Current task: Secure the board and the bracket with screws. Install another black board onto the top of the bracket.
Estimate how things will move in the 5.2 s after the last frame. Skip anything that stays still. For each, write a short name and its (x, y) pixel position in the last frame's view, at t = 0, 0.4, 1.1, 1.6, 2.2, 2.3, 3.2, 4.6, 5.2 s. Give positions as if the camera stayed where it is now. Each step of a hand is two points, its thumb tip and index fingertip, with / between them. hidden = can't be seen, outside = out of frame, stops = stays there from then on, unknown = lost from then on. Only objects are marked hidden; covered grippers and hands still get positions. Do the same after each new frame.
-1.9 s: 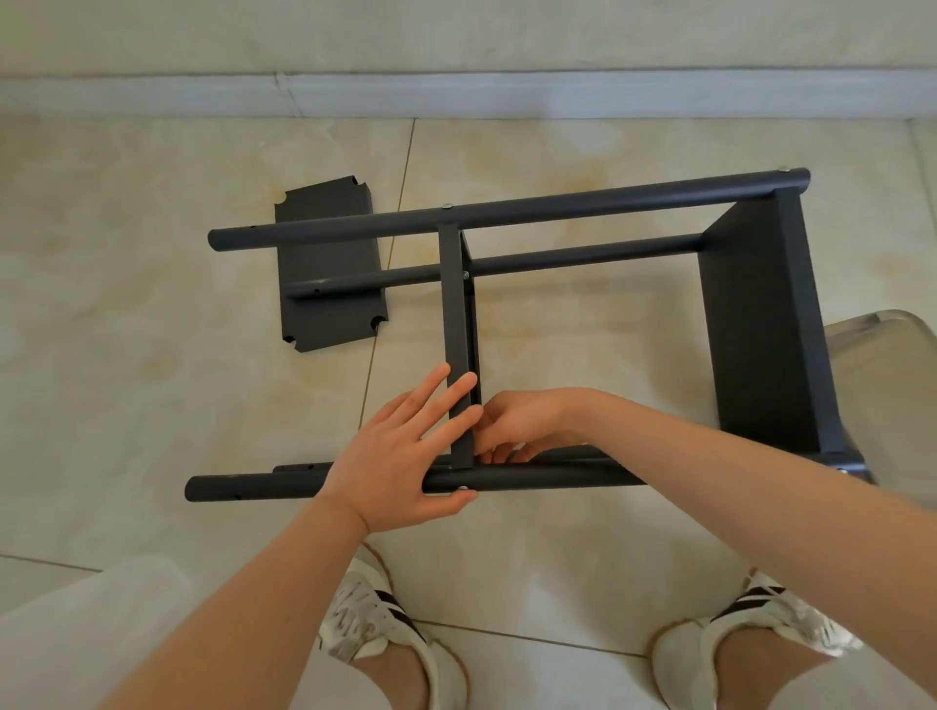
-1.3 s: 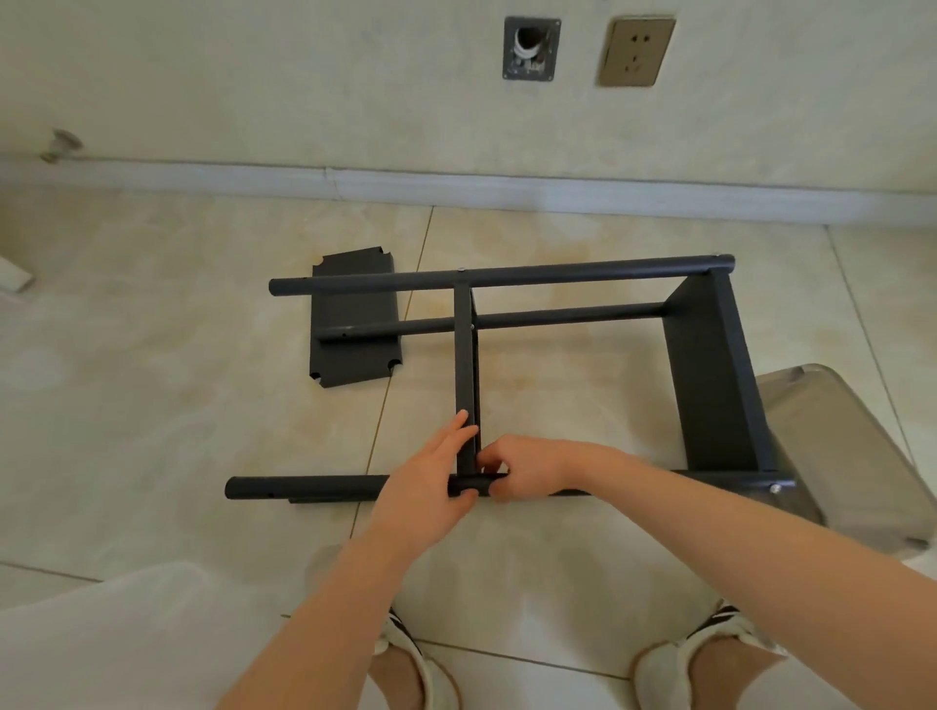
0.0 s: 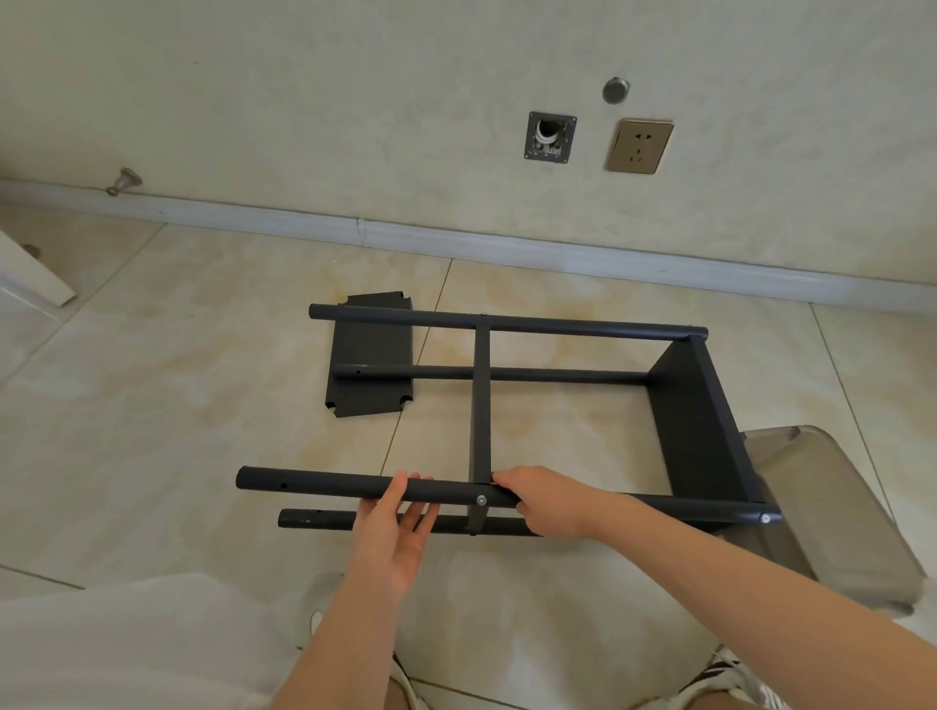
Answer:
black shelf frame: (482, 410) (465, 398) (434, 332) (498, 308) (522, 310) (529, 307) (603, 288) (612, 301) (612, 301)
left hand: (408, 479)/(399, 471) (385, 442)/(374, 438) (360, 292)/(340, 267) (438, 264)/(424, 229) (421, 248)/(410, 201) (425, 238)/(415, 178) (511, 232)/(488, 178) (295, 303)/(300, 309) (318, 397)/(317, 393)
right hand: (527, 503)/(502, 501) (505, 480)/(476, 468) (480, 424)/(462, 391) (669, 255)/(680, 224) (733, 227)/(748, 186) (741, 226)/(761, 187) (823, 237)/(857, 202) (475, 398)/(479, 387) (403, 398)/(410, 404)

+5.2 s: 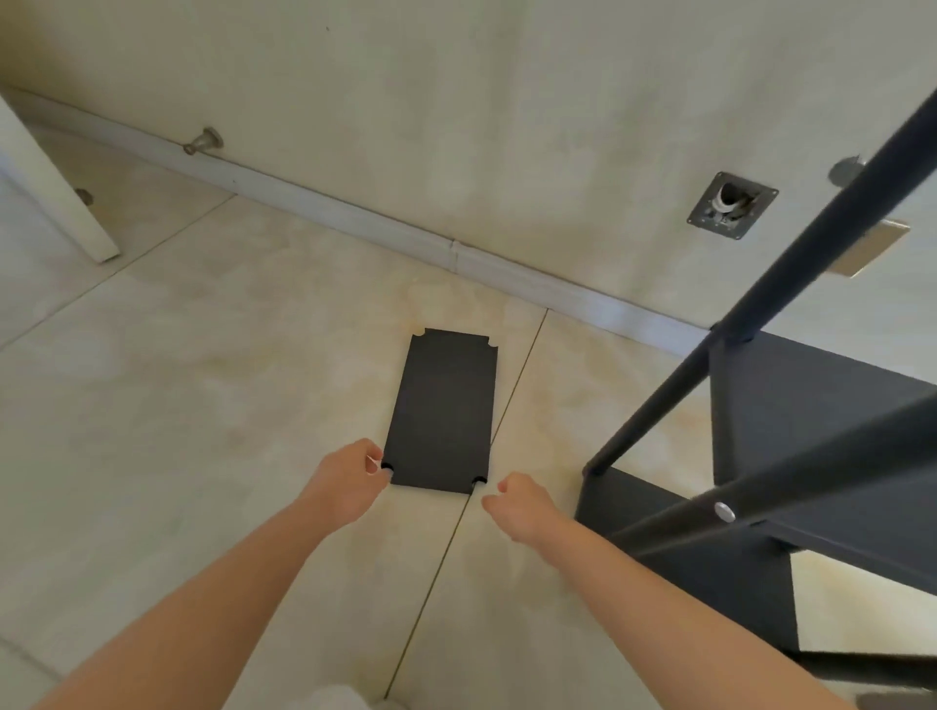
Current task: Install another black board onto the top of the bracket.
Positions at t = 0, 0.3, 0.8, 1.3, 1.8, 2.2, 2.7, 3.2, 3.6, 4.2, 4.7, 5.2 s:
black notched board: (442, 410) (444, 411) (440, 420) (434, 403) (414, 295) (802, 203) hidden hidden outside outside outside outside
left hand: (384, 465)/(381, 455) (409, 471)/(399, 448) (406, 451)/(376, 440) (390, 452)/(395, 454) (297, 252)/(207, 216) unknown
right hand: (492, 494)/(496, 500) (470, 487)/(479, 478) (461, 476)/(482, 475) (466, 432)/(477, 420) (673, 393)/(688, 283) unknown

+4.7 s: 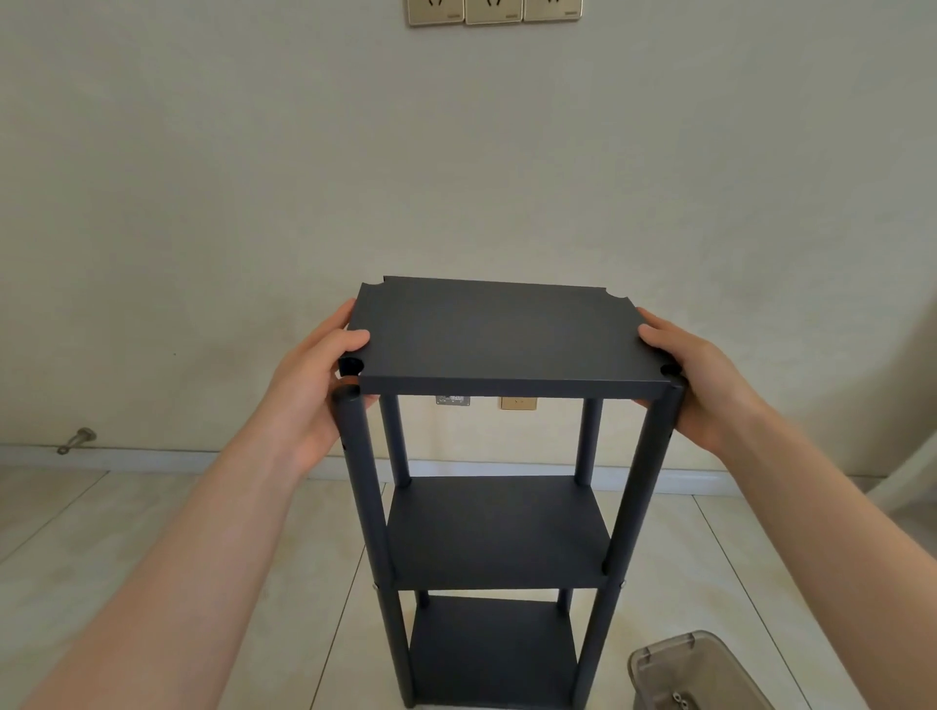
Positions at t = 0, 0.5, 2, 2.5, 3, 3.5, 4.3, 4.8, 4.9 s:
black notched board: (504, 337) (506, 344) (503, 366) (503, 367) (502, 364) (502, 367) (502, 374) (497, 400) (498, 403)
left hand: (366, 335)/(375, 296) (371, 343)/(379, 318) (363, 360)/(369, 346) (369, 346)/(359, 359) (371, 344)/(362, 355) (371, 349)/(365, 358) (571, 327)/(554, 330) (556, 331)/(542, 368) (558, 332)/(542, 366)
right hand: (637, 331)/(615, 307) (634, 326)/(620, 320) (630, 345)/(629, 354) (626, 336)/(625, 349) (626, 333)/(625, 344) (623, 340)/(623, 350) (624, 344)/(623, 357) (614, 367)/(606, 389) (614, 368)/(606, 390)

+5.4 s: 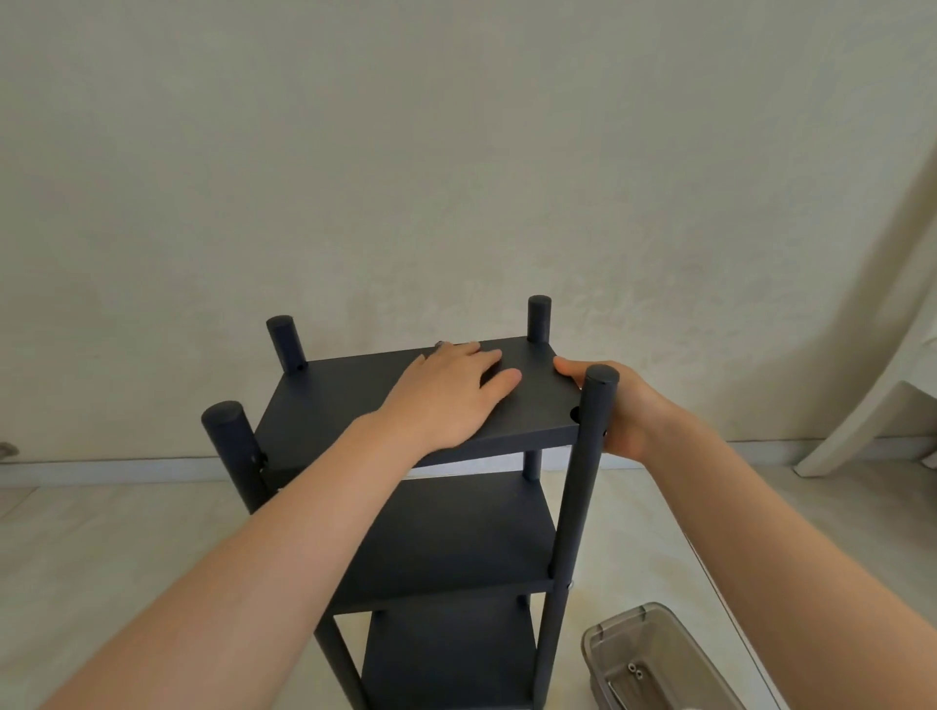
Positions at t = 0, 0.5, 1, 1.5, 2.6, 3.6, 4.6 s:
black shelf frame: (454, 539) (454, 539) (454, 539) (454, 539) (454, 539) (440, 540) (432, 557)
black notched board: (419, 401) (419, 403) (413, 407) (419, 407) (415, 406) (415, 406) (400, 421)
left hand: (517, 369)/(501, 349) (424, 447)/(496, 376) (422, 450)/(487, 383) (214, 406)/(201, 362) (183, 388)/(297, 423) (176, 390)/(290, 423) (263, 438)/(287, 433)
right hand: (549, 364)/(540, 384) (550, 365)/(541, 386) (548, 380)/(541, 397) (552, 379)/(544, 398) (560, 390)/(552, 393) (552, 383)/(547, 394) (537, 374)/(531, 384)

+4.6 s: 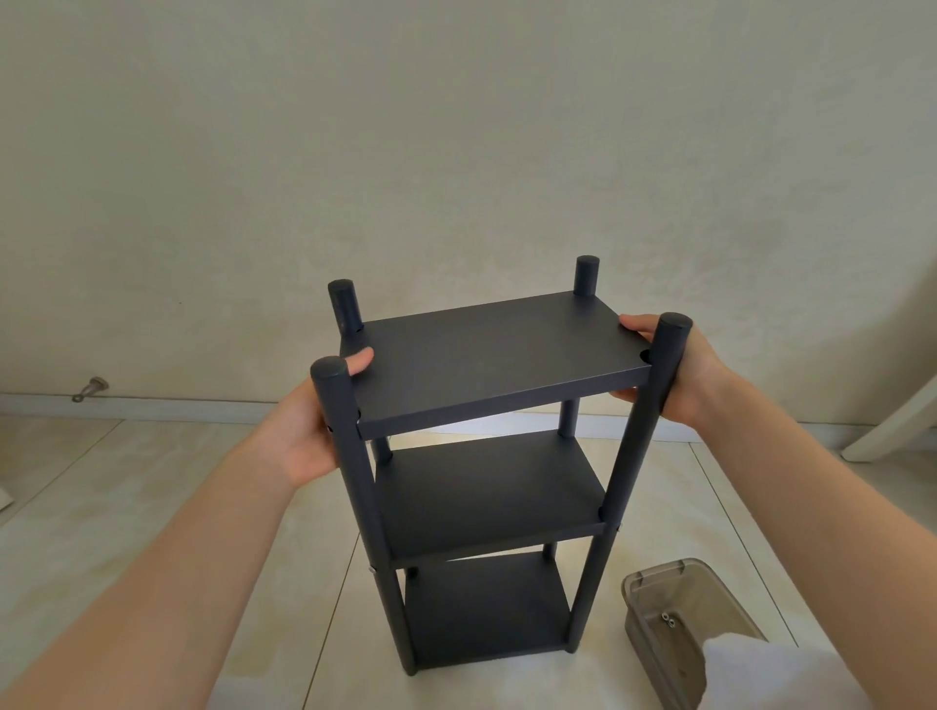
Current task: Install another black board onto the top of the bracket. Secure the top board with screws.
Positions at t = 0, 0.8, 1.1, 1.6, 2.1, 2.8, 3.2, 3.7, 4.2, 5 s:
black shelf frame: (488, 498) (488, 463) (487, 475) (481, 483) (503, 490) (508, 493) (501, 479) (472, 448) (476, 460) (480, 470)
black notched board: (490, 359) (473, 333) (477, 326) (492, 335) (520, 339) (513, 338) (482, 328) (461, 326) (459, 325) (467, 332)
left hand: (378, 362)/(390, 363) (404, 361)/(409, 368) (424, 357)/(426, 363) (371, 337)/(374, 388) (369, 329)/(438, 374) (473, 368)/(472, 374) (460, 357)/(467, 377) (499, 352)/(525, 371) (512, 356)/(521, 361) (540, 368)/(544, 366)
right hand: (617, 325)/(610, 334) (572, 341)/(570, 353) (493, 354)/(485, 368) (513, 384)/(503, 375) (584, 369)/(563, 369) (604, 365)/(586, 369) (653, 360)/(624, 337) (537, 463)/(535, 442) (513, 437)/(529, 420) (541, 453)/(542, 450)

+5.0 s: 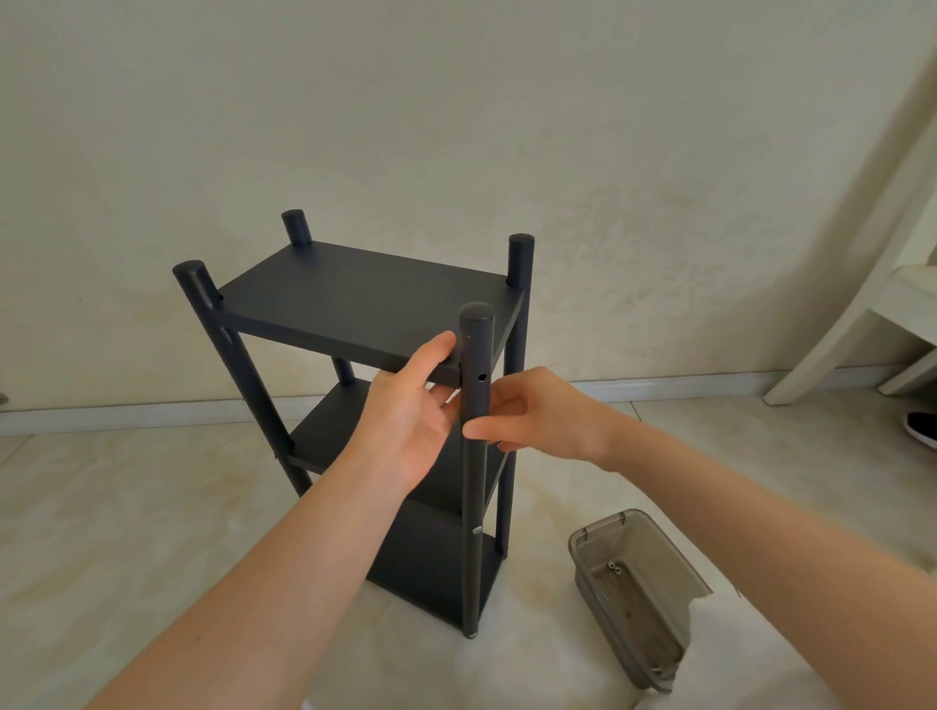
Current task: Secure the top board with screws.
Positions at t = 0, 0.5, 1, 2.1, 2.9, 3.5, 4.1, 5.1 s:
black shelf frame: (403, 447) (420, 458) stops
black notched board: (373, 303) (372, 310) (375, 315) (390, 315) (398, 321) (384, 314) (361, 309) (365, 304)
translucent plastic box: (635, 593) (635, 593) (646, 588) (549, 632) stops
silver screw: hidden hidden hidden hidden hidden (525, 605) (489, 538) (497, 383)
left hand: (451, 336)/(460, 334) (448, 348)/(457, 334) (456, 350)/(462, 342) (452, 359)/(466, 348) (451, 361)/(477, 354) (460, 366)/(477, 350) (466, 354)/(483, 350) (457, 352)/(481, 346)
right hand: (461, 422)/(466, 420) (563, 495)/(555, 496) (598, 600)/(616, 600) (528, 624)/(521, 608) (520, 638)/(511, 621) (525, 624)/(521, 623) (491, 522)/(499, 527) (506, 401)/(506, 387)

